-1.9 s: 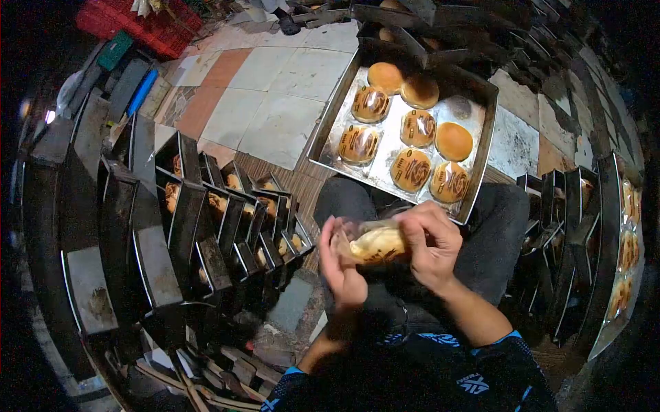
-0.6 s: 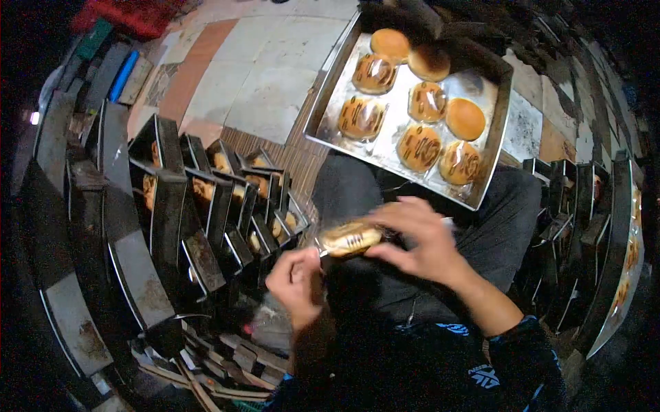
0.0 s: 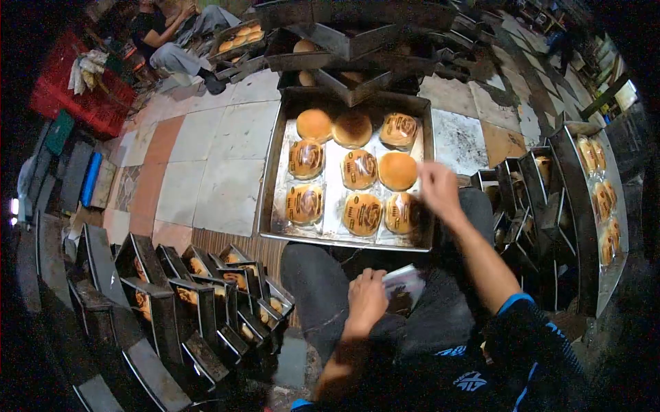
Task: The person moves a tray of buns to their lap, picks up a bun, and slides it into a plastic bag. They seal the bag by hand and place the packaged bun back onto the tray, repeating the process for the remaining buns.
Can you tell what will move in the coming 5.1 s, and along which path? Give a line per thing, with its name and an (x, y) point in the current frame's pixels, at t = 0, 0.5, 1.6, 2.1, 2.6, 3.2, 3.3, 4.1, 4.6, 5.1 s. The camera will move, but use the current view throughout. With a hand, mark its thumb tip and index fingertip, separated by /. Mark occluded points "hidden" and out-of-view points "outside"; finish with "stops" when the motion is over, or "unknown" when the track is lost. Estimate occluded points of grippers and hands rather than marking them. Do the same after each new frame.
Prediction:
golden bun: (398, 170) (398, 170) (398, 170) (401, 174) (356, 264) (308, 293) (286, 279) (349, 313) (301, 295) (313, 300)
clear printed plastic bag: (400, 287) (405, 277) (344, 248) (340, 272) (317, 269) (301, 295) (295, 288) (343, 307) (304, 300) (313, 300)
left hand: (384, 284)/(382, 272) (407, 288)/(394, 260) (303, 264)/(303, 264) (291, 268)/(296, 271) (266, 283)/(288, 253) (304, 335)/(285, 276) (259, 310)/(282, 262) (310, 315)/(310, 292) (284, 318)/(276, 315) (290, 329)/(290, 330)
right hand: (421, 166)/(422, 172) (426, 262)/(426, 256) (391, 214)/(389, 214) (389, 156)/(397, 157) (381, 292)/(367, 262) (350, 348)/(321, 335) (352, 352)/(329, 340) (360, 312)/(361, 305) (333, 289)/(334, 285) (341, 284)/(352, 294)

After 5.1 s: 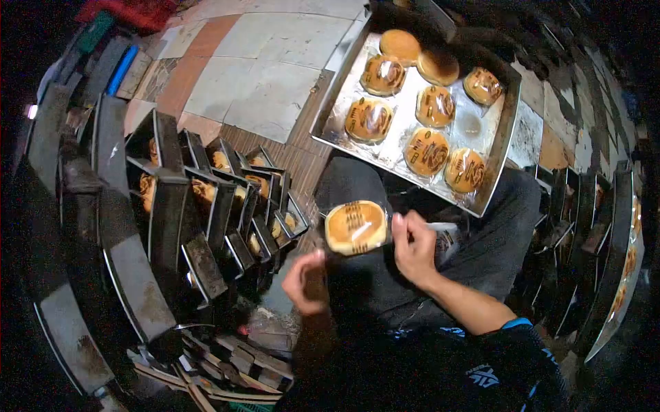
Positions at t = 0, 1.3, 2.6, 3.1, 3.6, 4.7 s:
golden bun: (356, 228) (481, 127) stops
golden bun: (438, 66) (438, 66) (450, 107) (372, 223) (360, 181) (374, 252)
clear printed plastic bag: (357, 228) (481, 127) stops
clear printed plastic bag: hidden (445, 238) (343, 188) (290, 162) (350, 175) (369, 244)
left hand: (319, 255)/(318, 255) (439, 227)/(437, 214) (293, 177)/(298, 173) (261, 236)/(310, 150) (343, 238)/(360, 166) (335, 273)/(324, 267)
right hand: (395, 219)/(401, 234) (512, 219)/(513, 214) (483, 106)/(465, 99) (424, 294)/(415, 279) (427, 305)/(418, 283) (447, 253)/(452, 243)

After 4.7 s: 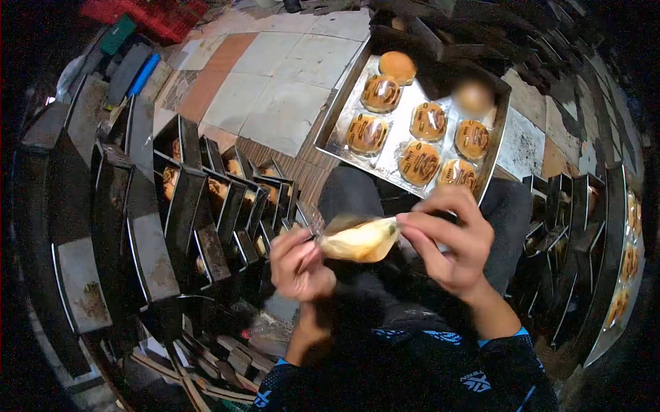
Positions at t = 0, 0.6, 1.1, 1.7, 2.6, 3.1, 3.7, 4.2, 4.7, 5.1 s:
golden bun: (358, 240) (346, 196) (342, 235) (437, 85) stops
golden bun: (396, 67) (396, 67) (396, 67) (396, 67) (396, 67) (398, 70) (388, 173) (412, 212) (353, 229) (322, 184)
clear printed plastic bag: (358, 238) (348, 198) (343, 234) (437, 85) stops
clear printed plastic bag: hidden hidden hidden (429, 243) (387, 200) (346, 205) (344, 182) (351, 212) (320, 208) (324, 186)
left hand: (317, 245)/(309, 241) (298, 204)/(296, 203) (305, 231)/(309, 235) (415, 231)/(418, 220) (343, 182)/(347, 181) (315, 182)/(321, 184) (313, 173)/(316, 171) (310, 201)/(303, 193) (309, 291)/(312, 192) (282, 208)/(319, 162)
right hand: (408, 227)/(409, 216) (371, 159)/(376, 166) (361, 235)/(354, 211) (451, 147)/(450, 148) (442, 172)/(443, 170) (377, 58)/(388, 55) (405, 189)/(405, 162) (457, 209)/(433, 193) (398, 286)/(382, 272) (379, 276)/(365, 254)

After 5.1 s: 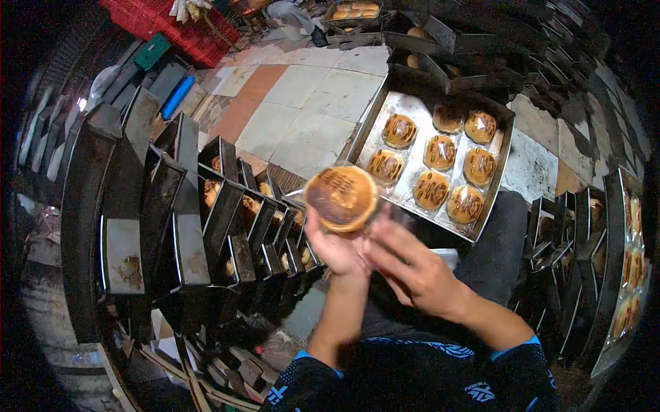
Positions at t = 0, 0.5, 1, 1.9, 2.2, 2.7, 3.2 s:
golden bun: (341, 199) (333, 203) (386, 249) (365, 244) (354, 246) (410, 101) (410, 101)
clear printed plastic bag: (343, 203) (336, 210) (387, 246) (366, 244) (354, 245) (410, 101) (410, 101)
left hand: (309, 212)/(339, 180) (302, 202)/(341, 183) (354, 244)/(349, 237) (327, 261)/(333, 263) (320, 244)/(322, 246) (335, 186)/(323, 180) (338, 170)/(339, 178)
right hand: (383, 271)/(371, 249) (446, 350)/(422, 345) (409, 223)/(408, 217) (394, 240)/(399, 251) (371, 242)/(367, 223) (438, 126)/(451, 113) (479, 226)/(473, 225)

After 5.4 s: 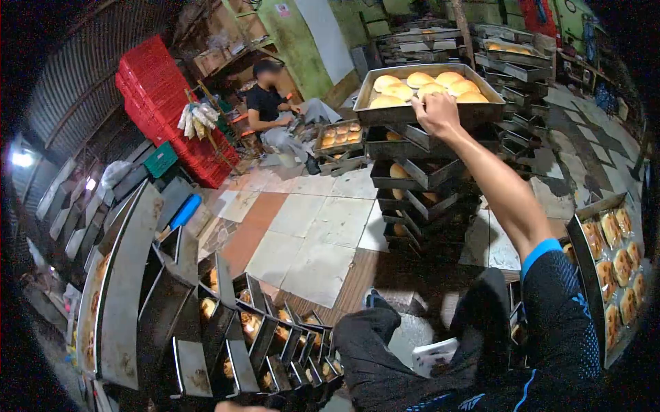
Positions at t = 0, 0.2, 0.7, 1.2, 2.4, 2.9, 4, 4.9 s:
metal tray of buns: hidden (449, 132) (432, 288) (432, 304) (426, 285) (419, 273) stops
golden bun: (471, 99) (471, 99) (471, 99) (471, 99) (471, 99) (471, 99) (471, 99) (447, 306)
clear printed plastic bag: hidden hidden hidden hidden hidden hidden (446, 346) (388, 333)

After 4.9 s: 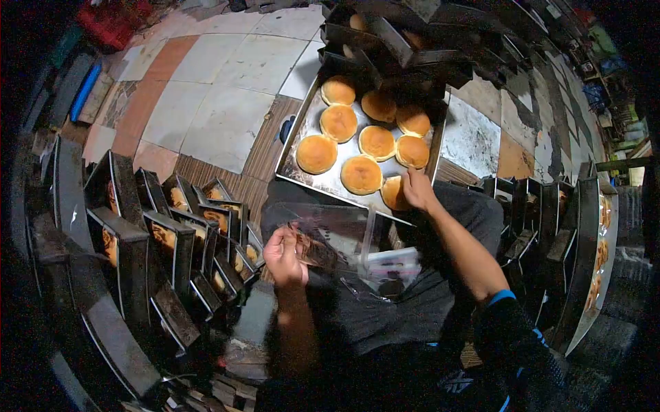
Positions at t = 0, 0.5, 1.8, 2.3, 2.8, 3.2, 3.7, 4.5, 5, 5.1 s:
golden bun: (397, 193) (386, 241) (310, 241) (353, 286) (299, 261) (305, 261) (312, 252) (405, 192) stops
clear printed plastic bag: (328, 237) (347, 246) (314, 244) (347, 278) (302, 267) (306, 261) (310, 252) (405, 192) stops
clear printed plastic bag: hidden hidden hidden hidden hidden hidden hidden (412, 266) (313, 236) (306, 239)
left hand: (287, 231)/(293, 228) (321, 232)/(318, 231) (293, 267)/(315, 229) (318, 301)/(312, 278) (270, 288)/(266, 284) (271, 296)/(272, 296) (265, 258)/(270, 254) (399, 265)/(388, 260) (276, 235)/(276, 228) (274, 236)/(273, 228)
right hand: (404, 172)/(408, 174) (426, 272)/(413, 238) (385, 367)/(379, 355) (382, 287)/(382, 282) (325, 267)/(327, 260) (340, 249)/(343, 259) (329, 271)/(328, 238) (435, 248)/(434, 244) (373, 169)/(378, 174) (366, 163)/(376, 170)

